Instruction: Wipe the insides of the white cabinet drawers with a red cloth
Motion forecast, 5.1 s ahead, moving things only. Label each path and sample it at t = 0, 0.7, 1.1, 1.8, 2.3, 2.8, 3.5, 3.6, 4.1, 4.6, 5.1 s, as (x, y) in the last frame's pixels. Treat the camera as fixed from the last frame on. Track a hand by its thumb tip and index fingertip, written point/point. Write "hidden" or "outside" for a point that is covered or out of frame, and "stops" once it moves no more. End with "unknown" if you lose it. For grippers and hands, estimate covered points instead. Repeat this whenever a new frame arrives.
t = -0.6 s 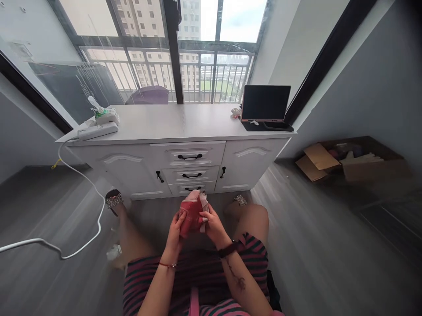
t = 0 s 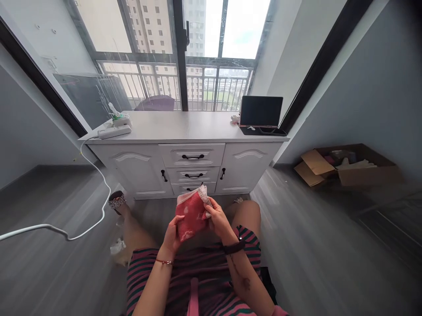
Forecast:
red and white cloth: (192, 213) (193, 207) (186, 209) (188, 211) (191, 206) (188, 202) (191, 195) (191, 197) (196, 188) (194, 192) (193, 184)
left hand: (186, 215)/(191, 210) (183, 206)/(190, 205) (175, 204)/(188, 204) (185, 206)/(174, 198) (184, 212)/(182, 214) (180, 206)/(181, 201) (183, 188)/(179, 188) (180, 185)/(174, 179) (186, 190)/(186, 178) (184, 192)/(187, 187) (185, 171)/(186, 171)
right hand: (203, 204)/(201, 199) (196, 196)/(196, 198) (190, 194)/(190, 196) (207, 197)/(203, 196) (191, 181)/(193, 190) (198, 165)/(186, 172) (199, 193)/(202, 176) (203, 186)/(204, 175) (210, 180)/(211, 169) (205, 191)/(200, 188) (199, 186)/(198, 185)

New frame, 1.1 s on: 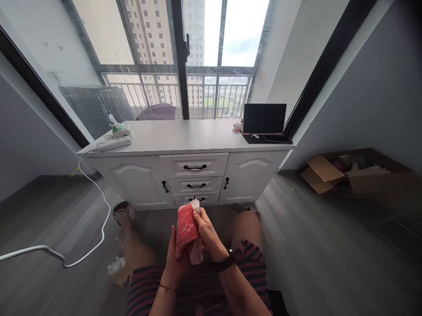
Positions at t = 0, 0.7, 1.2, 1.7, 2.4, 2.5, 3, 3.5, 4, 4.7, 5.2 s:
red and white cloth: (189, 230) (191, 232) (195, 228) (191, 223) (194, 215) (194, 216) (199, 206) (198, 211) (196, 201) (204, 196) (229, 199)
left hand: (176, 224)/(191, 223) (187, 227)/(176, 216) (187, 234)/(184, 235) (182, 229)/(184, 222) (185, 207)/(181, 207) (182, 204)/(175, 196) (189, 210)/(189, 194) (186, 211)/(190, 205) (187, 187)/(188, 186) (185, 182)/(190, 176) (193, 167)/(192, 165)
right hand: (193, 212)/(193, 214) (211, 215)/(207, 213) (194, 201)/(196, 209) (201, 180)/(189, 189) (203, 212)/(206, 191) (207, 204)/(208, 190) (215, 197)/(215, 184) (209, 209)/(204, 205) (203, 204)/(201, 201) (220, 202)/(217, 200) (234, 204)/(237, 207)

